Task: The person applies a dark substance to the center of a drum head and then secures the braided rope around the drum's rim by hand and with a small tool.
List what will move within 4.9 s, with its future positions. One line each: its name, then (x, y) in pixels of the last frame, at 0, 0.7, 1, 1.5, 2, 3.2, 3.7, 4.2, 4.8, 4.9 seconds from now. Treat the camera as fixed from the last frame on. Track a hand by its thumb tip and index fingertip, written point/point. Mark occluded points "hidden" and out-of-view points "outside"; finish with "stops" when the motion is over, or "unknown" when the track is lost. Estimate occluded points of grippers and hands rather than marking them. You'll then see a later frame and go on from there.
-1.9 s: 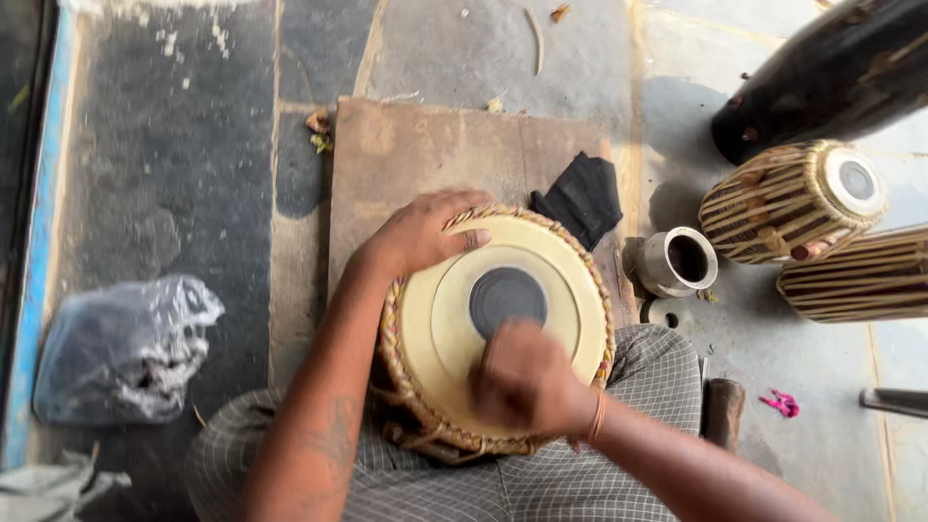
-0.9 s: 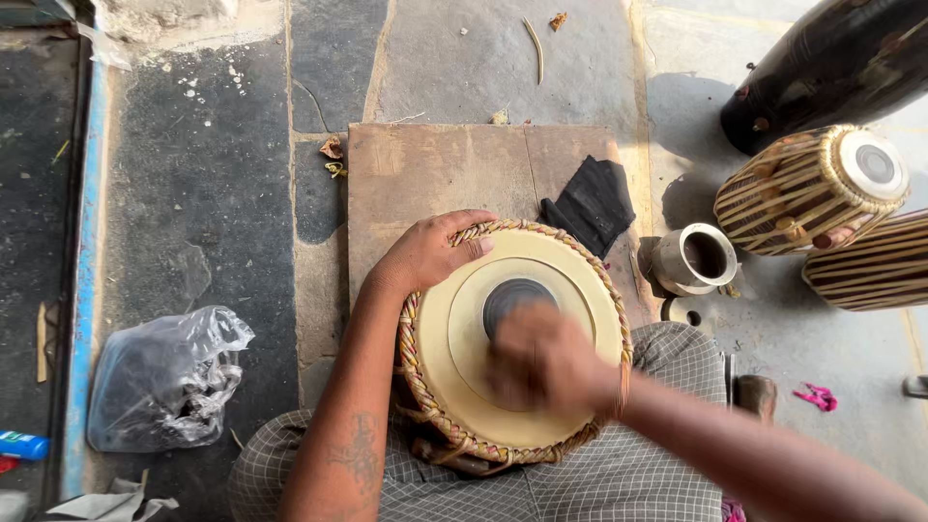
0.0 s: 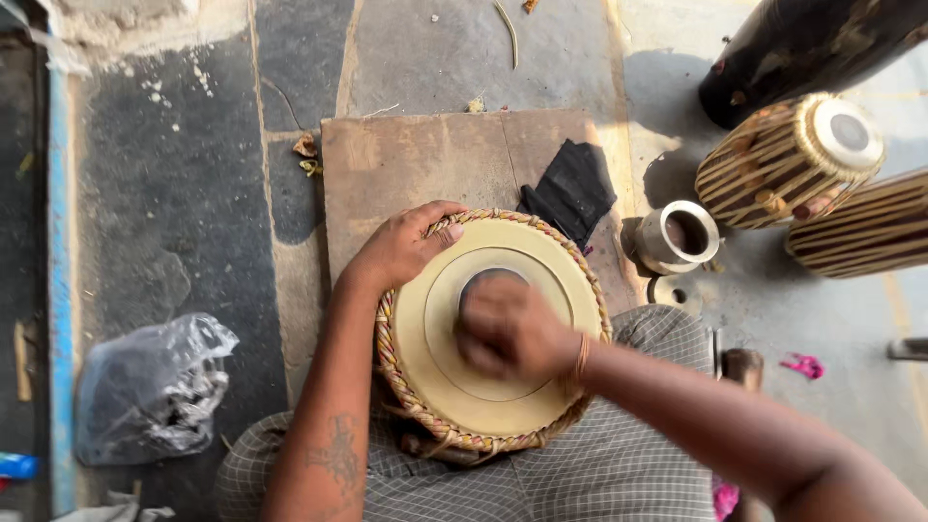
tabla drum with multicolored braided rim: (493, 332) (484, 337) (486, 336) (479, 346) (489, 330) (502, 327) (504, 332) stops
left hand: (455, 234)/(457, 214) (441, 237)/(446, 222) (443, 232)/(446, 216) (439, 243)/(443, 225) (437, 232)/(422, 223) (458, 215)/(464, 206) (434, 215)/(457, 220) (423, 203)/(455, 218) (426, 214)/(450, 222) (428, 211)/(451, 219)
right hand: (466, 348)/(481, 337) (447, 381)/(471, 370) (439, 397)/(462, 383) (444, 310)/(453, 296) (444, 286)/(464, 275) (437, 382)/(458, 363) (420, 346)/(427, 332) (404, 295)/(413, 281) (422, 346)/(438, 335) (417, 280)/(435, 272)

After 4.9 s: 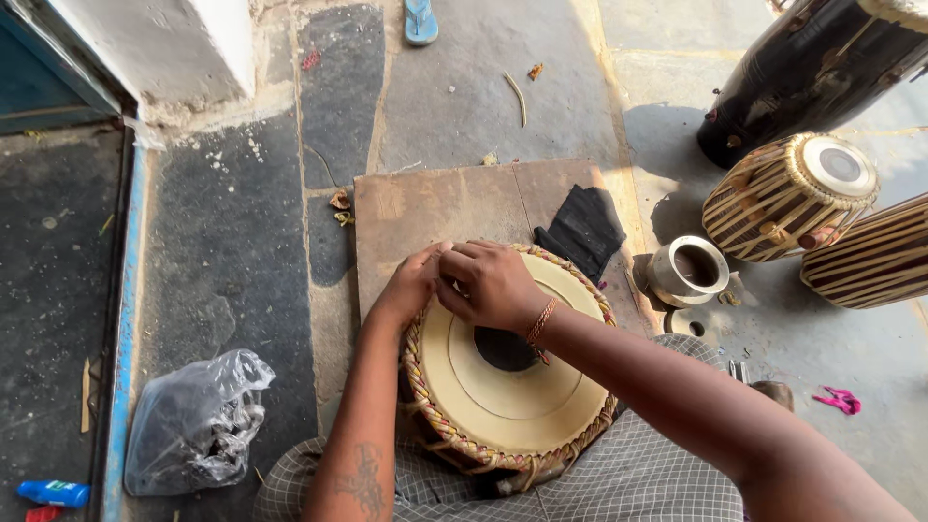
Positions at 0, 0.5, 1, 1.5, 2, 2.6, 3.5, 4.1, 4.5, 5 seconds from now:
tabla drum with multicolored braided rim: (513, 358) (519, 346) (514, 352) (512, 356) (519, 352) (518, 350) (494, 357) (501, 353) stops
smooth black polishing stone: hidden hidden hidden hidden hidden hidden hidden (639, 273) (613, 301) (611, 308)
left hand: (446, 243)/(467, 251) (445, 235)/(465, 241) (436, 245)/(458, 251) (440, 246)/(460, 251) (436, 234)/(462, 243) (437, 236)/(463, 246) (426, 238)/(448, 246) (555, 423)/(508, 344) (558, 450)/(511, 377) (562, 395)/(518, 316)
right hand: (434, 301)/(450, 293) (442, 357)/(460, 342) (432, 376)/(454, 365) (429, 304)/(447, 296) (441, 395)/(449, 365) (432, 294)/(440, 279) (466, 404)/(487, 391) (663, 225)/(651, 242) (631, 241)/(614, 264) (602, 260)/(593, 274)

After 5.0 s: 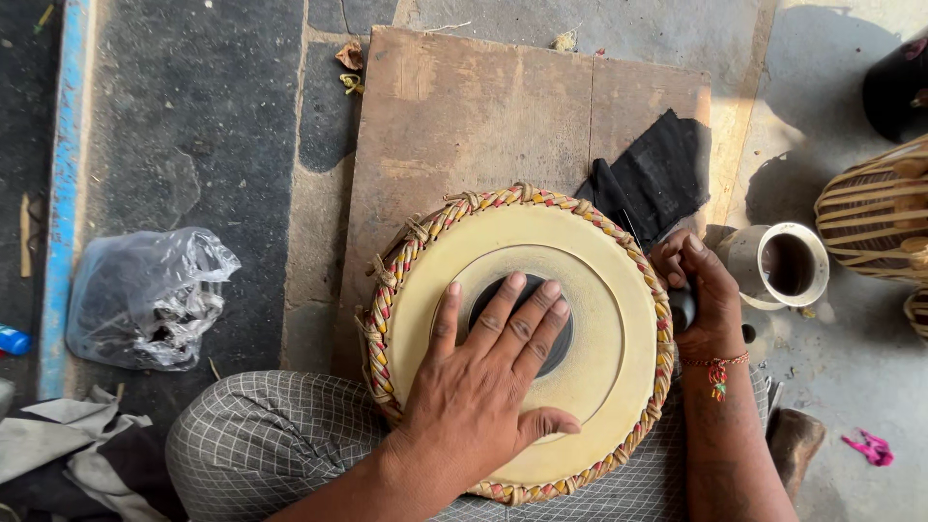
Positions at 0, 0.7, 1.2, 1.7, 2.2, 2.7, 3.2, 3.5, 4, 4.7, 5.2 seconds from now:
tabla drum with multicolored braided rim: (519, 342) (519, 342) (519, 342) (519, 342) (519, 342) (519, 342) (519, 342) (519, 342) (496, 336) (480, 342) (477, 338)
smooth black polishing stone: (680, 307) (731, 417) (462, 342) hidden hidden hidden hidden hidden hidden hidden hidden
left hand: (574, 428)/(551, 305) (643, 520)/(644, 473) (512, 364)/(492, 338) (544, 243)/(560, 227) (583, 290)/(591, 279) (531, 236)/(529, 219) (554, 262)/(556, 244) (551, 280)/(571, 260) (568, 270)/(534, 247) (602, 310)/(572, 298) (569, 223)/(532, 202)
right hand: (693, 241)/(673, 255) (851, 364)/(749, 379) (708, 484)/(713, 462) (724, 455)/(716, 451) (754, 411)/(750, 402) (721, 446)/(715, 435) (715, 473)/(709, 462) (753, 395)/(753, 384) (590, 264)/(577, 213) (591, 286)/(584, 239) (605, 294)/(594, 249)

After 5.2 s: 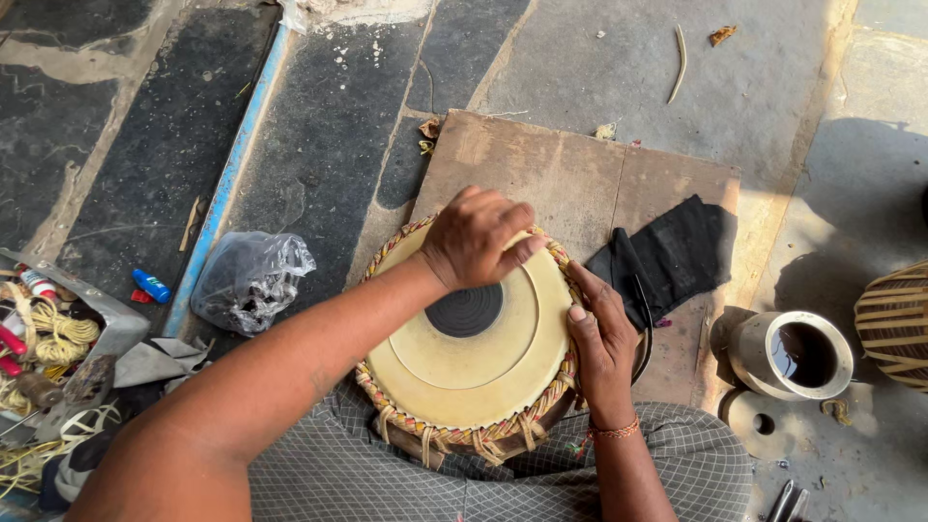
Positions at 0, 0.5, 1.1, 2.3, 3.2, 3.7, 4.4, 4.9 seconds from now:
tabla drum with multicolored braided rim: (467, 331) (471, 333) (475, 342) (482, 328) (475, 321) (474, 322) (511, 327) (517, 327)
left hand: (546, 241)/(524, 225) (579, 308)/(560, 284) (583, 330)/(560, 315) (530, 342)/(517, 320) (535, 242)/(516, 234) (568, 259)/(547, 243) (486, 175)/(475, 189) (395, 153)/(415, 169)
right hand: (578, 307)/(579, 271) (577, 306)/(574, 269) (581, 308)/(579, 268) (587, 305)/(585, 269) (556, 318)/(571, 262) (565, 333)/(576, 276) (586, 347)/(606, 289) (440, 347)/(478, 265)

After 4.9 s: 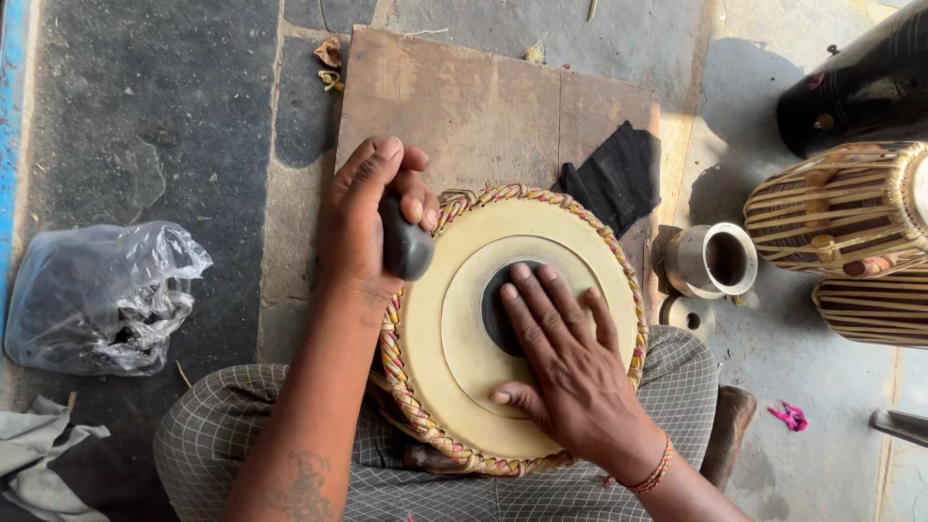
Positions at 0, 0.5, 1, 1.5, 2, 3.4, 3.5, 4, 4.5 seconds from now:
tabla drum with multicolored braided rim: (513, 328) (513, 328) (513, 328) (513, 328) (513, 328) (500, 341) (494, 339) (512, 342) (507, 343)
smooth black polishing stone: (406, 242) (413, 248) (438, 383) (610, 500) outside hidden hidden hidden hidden
left hand: (388, 142)/(413, 163) (407, 148)/(419, 171) (439, 279)/(448, 289) (594, 487)/(551, 375) (634, 355)/(627, 281) (489, 240)/(488, 204) (482, 241)/(482, 210) (496, 241)/(492, 205) (486, 238)/(483, 206)
right hand: (491, 392)/(513, 284) (552, 481)/(581, 371) (600, 504)/(632, 393) (621, 508)/(585, 469) (642, 488)/(614, 482) (471, 360)/(496, 349) (466, 414)/(488, 401) (490, 320)/(525, 302) (452, 457)/(473, 442)

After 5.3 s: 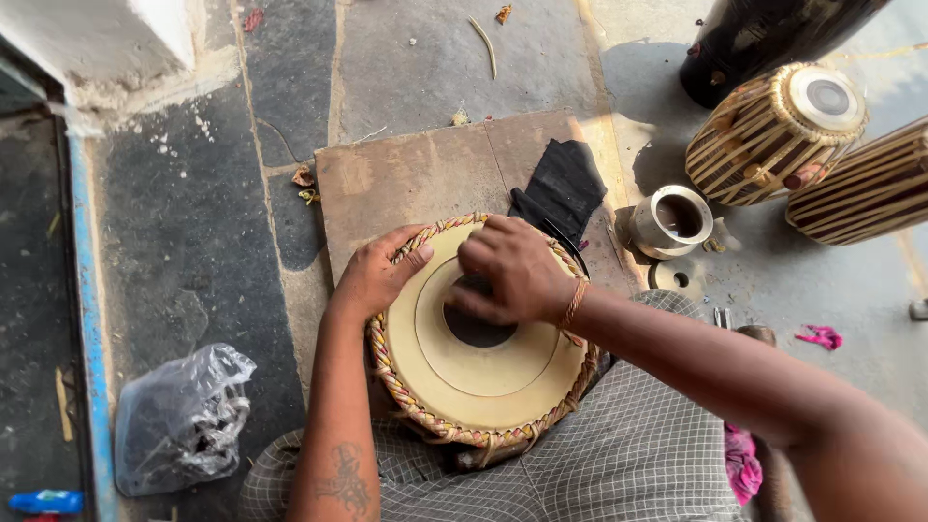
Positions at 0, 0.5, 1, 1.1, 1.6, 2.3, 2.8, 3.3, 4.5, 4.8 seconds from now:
left hand: (428, 252)/(419, 232) (426, 243)/(418, 222) (429, 254)/(426, 226) (428, 239)/(423, 216) (416, 240)/(417, 233) (418, 235)/(416, 225) (427, 224)/(412, 197) (448, 227)/(453, 209) (465, 217)/(463, 198) (465, 212)/(463, 195)
right hand: (456, 326)/(466, 298) (444, 385)/(444, 361) (429, 292)/(432, 271) (434, 368)/(444, 338) (408, 341)/(419, 317) (420, 297)/(430, 285) (442, 353)/(462, 340) (451, 301)/(464, 286) (465, 362)/(465, 345) (461, 412)/(485, 385)

